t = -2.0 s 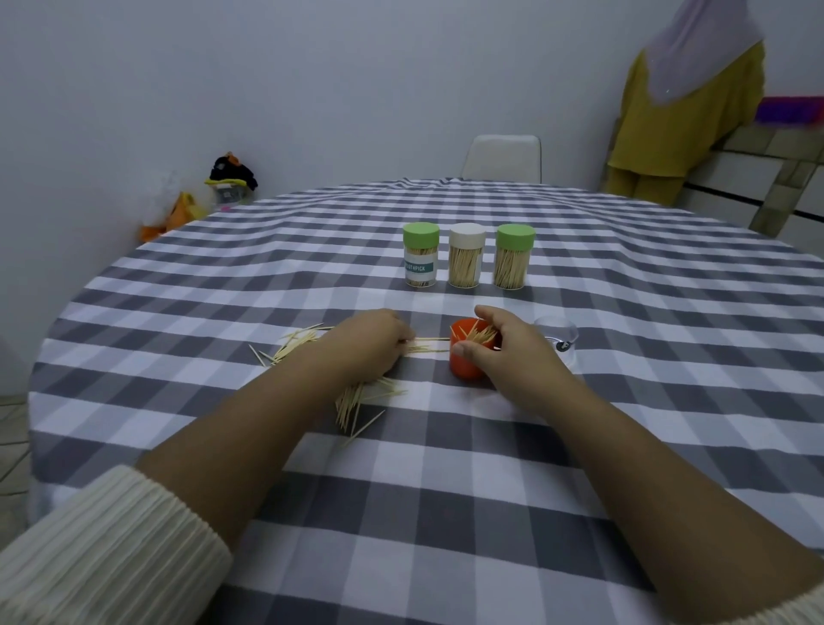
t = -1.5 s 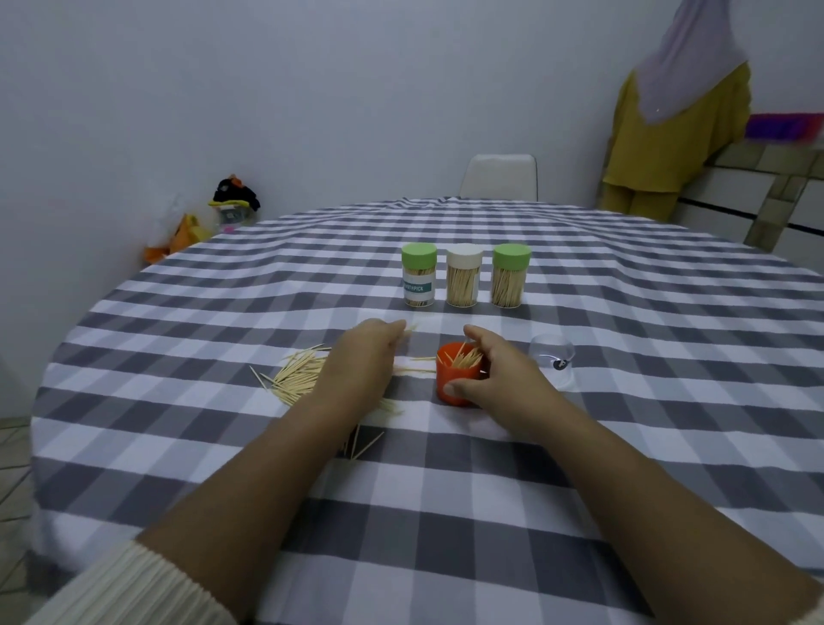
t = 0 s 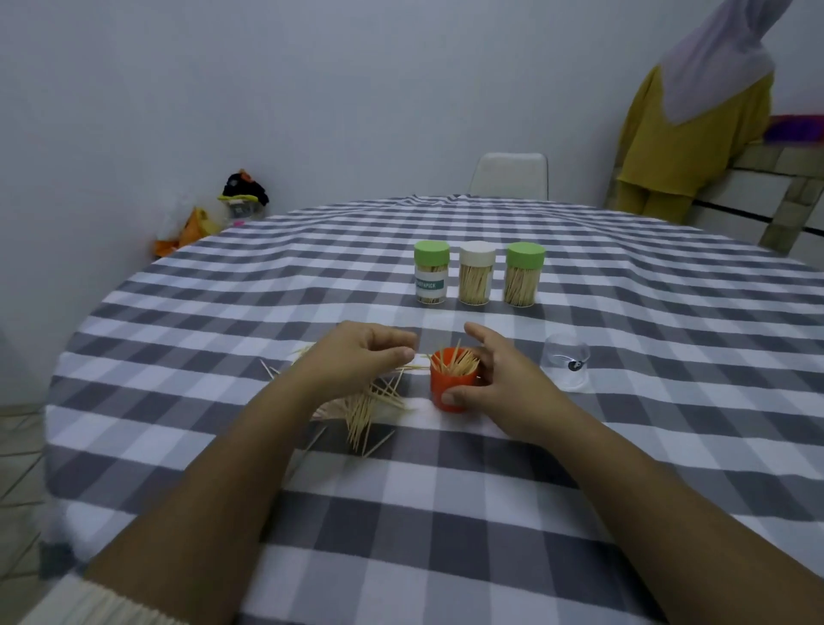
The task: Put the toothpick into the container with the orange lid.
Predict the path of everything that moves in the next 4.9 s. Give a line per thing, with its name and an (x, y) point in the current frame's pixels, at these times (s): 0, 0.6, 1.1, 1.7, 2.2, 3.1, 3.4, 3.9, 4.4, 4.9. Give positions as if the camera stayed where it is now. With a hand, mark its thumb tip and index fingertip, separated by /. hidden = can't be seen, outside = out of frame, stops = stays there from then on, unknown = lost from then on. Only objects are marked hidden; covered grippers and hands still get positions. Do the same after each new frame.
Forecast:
small bunch of toothpicks: hidden hidden hidden (400, 299) (430, 320) hidden hidden hidden hidden hidden
left hand: (413, 349)/(419, 334) (380, 414)/(360, 406) (360, 387)/(385, 371) (400, 291)/(405, 283) (427, 311)/(438, 300) (399, 323)/(404, 304) (356, 388)/(361, 335) (351, 369)/(366, 352) (355, 366)/(365, 357) (378, 300)/(387, 293)
right hand: (440, 395)/(463, 317) (424, 403)/(445, 323) (425, 399)/(446, 321) (445, 385)/(467, 315) (441, 383)/(464, 316) (441, 388)/(463, 322) (432, 393)/(450, 327) (428, 395)/(447, 326) (440, 388)/(462, 322) (441, 387)/(463, 321)

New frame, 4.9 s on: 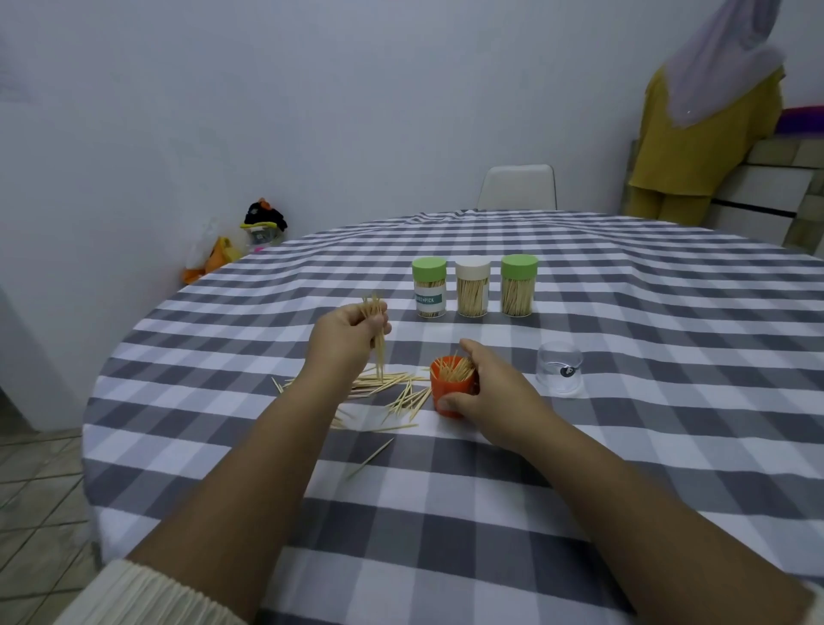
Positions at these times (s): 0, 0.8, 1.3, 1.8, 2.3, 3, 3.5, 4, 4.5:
small bunch of toothpicks: (377, 332) (416, 320) (417, 318) (439, 342) hidden hidden hidden hidden hidden
left hand: (376, 316)/(385, 309) (416, 307)/(423, 296) (415, 308)/(425, 294) (435, 323)/(446, 316) (444, 335)/(448, 346) (432, 366)/(439, 354) (440, 343)/(445, 327) (425, 409)/(405, 353) (400, 375)/(410, 371)
right hand: (435, 396)/(456, 333) (433, 396)/(457, 333) (434, 397)/(454, 337) (433, 394)/(458, 330) (434, 395)/(462, 327) (440, 394)/(466, 326) (441, 392)/(464, 325) (447, 394)/(471, 325) (449, 394)/(472, 325)

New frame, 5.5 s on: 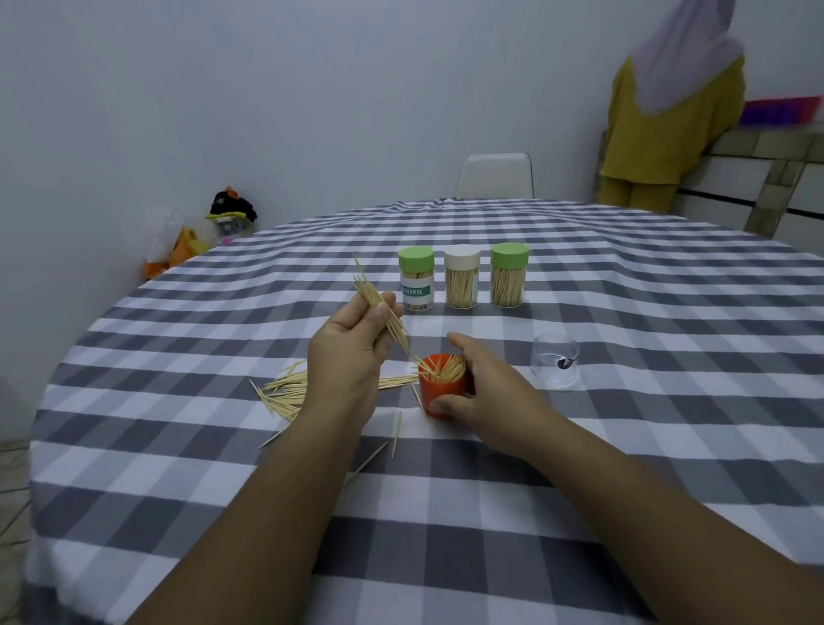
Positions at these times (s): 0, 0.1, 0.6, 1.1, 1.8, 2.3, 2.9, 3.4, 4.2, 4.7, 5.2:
orange toothpick container: (442, 385) (442, 385) (447, 385) (450, 382) (441, 401) (441, 402) (447, 389) (472, 378) (450, 383) (426, 390) (449, 383)
small bunch of toothpicks: (382, 311) (391, 312) (434, 347) hidden hidden hidden hidden hidden hidden hidden hidden
left hand: (385, 307)/(386, 288) (396, 312)/(401, 291) (434, 331)/(435, 317) (423, 333)/(436, 316) (452, 366)/(438, 308) (455, 345)/(447, 310) (441, 328)/(458, 331) (447, 358)/(445, 335) (409, 407)/(416, 401) (386, 412)/(390, 408) (420, 383)/(411, 378)
right hand: (426, 398)/(444, 324) (424, 398)/(445, 324) (431, 396)/(450, 321) (436, 394)/(455, 320) (435, 417)/(460, 321) (434, 406)/(464, 315) (436, 402)/(473, 308) (455, 388)/(491, 307) (434, 399)/(465, 318) (410, 403)/(444, 322) (431, 394)/(467, 317)

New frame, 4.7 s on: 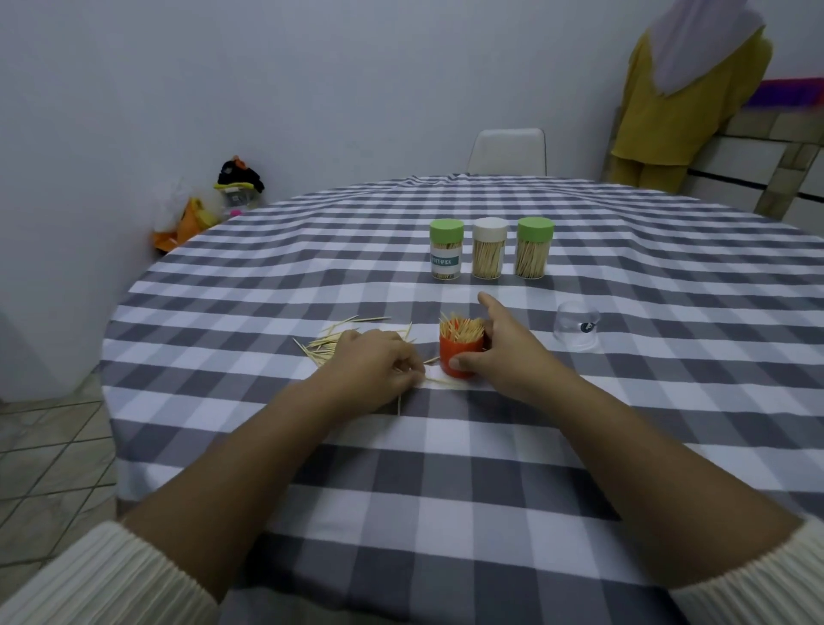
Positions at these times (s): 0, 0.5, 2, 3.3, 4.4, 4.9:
orange toothpick container: (461, 349) (482, 343) (434, 360) (454, 351) (455, 351) (464, 346)
small bunch of toothpicks: hidden hidden hidden (393, 263) (461, 328) hidden
left hand: (425, 368)/(427, 365) (453, 344)/(443, 340) (354, 369)/(350, 325) (399, 266)/(400, 250) (461, 304)/(468, 297) (463, 312)/(466, 302)
right hand: (448, 360)/(478, 289) (467, 352)/(499, 285) (422, 369)/(447, 295) (439, 361)/(468, 288) (443, 360)/(472, 285) (439, 362)/(479, 285)

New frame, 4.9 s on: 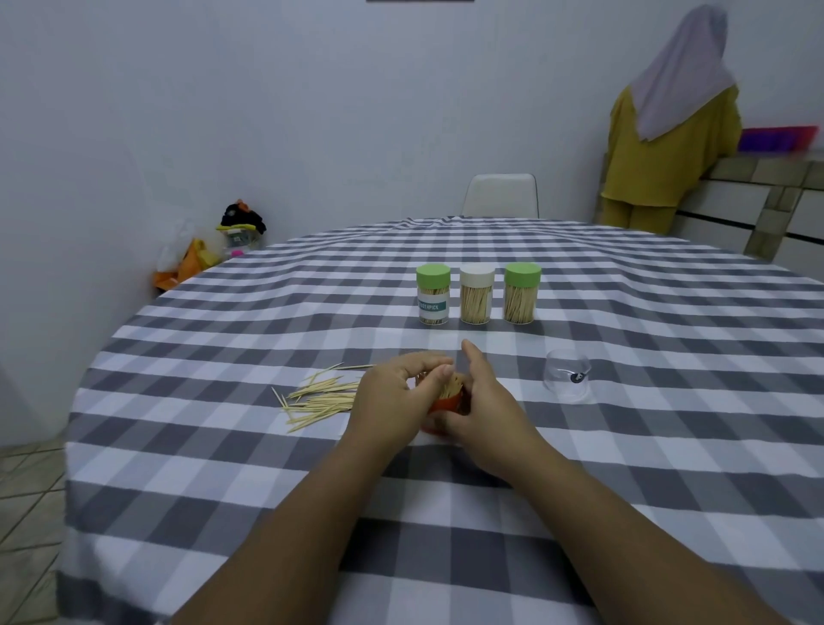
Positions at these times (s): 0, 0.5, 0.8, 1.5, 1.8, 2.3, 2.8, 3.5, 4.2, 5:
orange toothpick container: (448, 398) (463, 393) (493, 383) (517, 375) (514, 377) (485, 385) (413, 398) stops
small bunch of toothpicks: hidden hidden hidden hidden hidden hidden hidden hidden (348, 339) (399, 368)
left hand: (446, 363)/(450, 351) (435, 354)/(435, 336) (465, 393)/(453, 383) (528, 403)/(500, 412) (458, 392)/(443, 399) (419, 388)/(417, 377) (374, 424)/(372, 365) (344, 393)/(344, 385) (354, 335)/(361, 324) (403, 341)/(403, 329)
right hand: (422, 415)/(463, 334) (444, 406)/(488, 330) (475, 387)/(523, 325) (500, 378)/(553, 323) (498, 382)/(533, 331) (468, 394)/(487, 347) (399, 412)/(411, 357) stops

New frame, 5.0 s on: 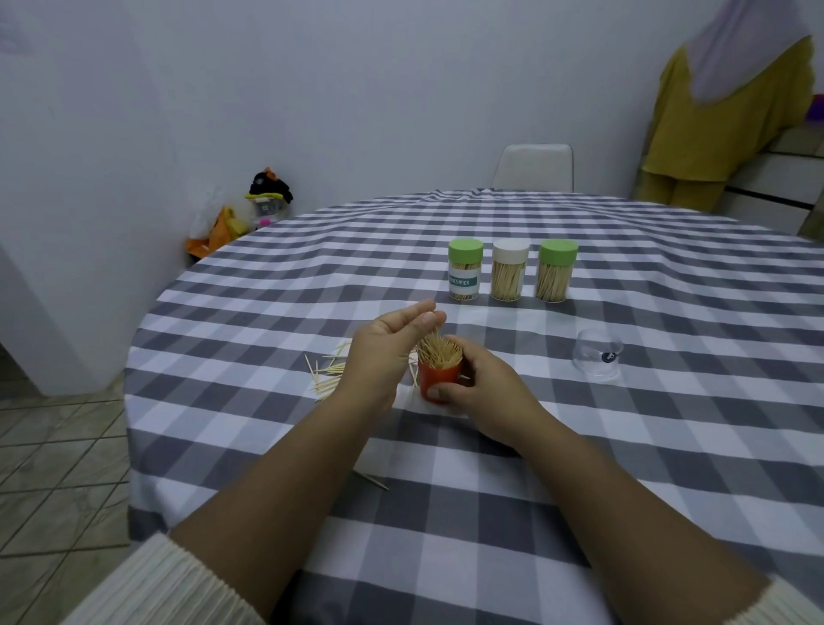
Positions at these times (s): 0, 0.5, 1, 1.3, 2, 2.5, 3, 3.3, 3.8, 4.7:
left hand: (436, 315)/(436, 303) (417, 318)/(441, 312) (441, 335)/(445, 320) (406, 370)/(413, 359) (379, 417)/(376, 425) (403, 373)/(413, 367) (349, 393)/(313, 343) (353, 379)/(343, 328) (365, 367)/(369, 332) (388, 381)/(389, 347)

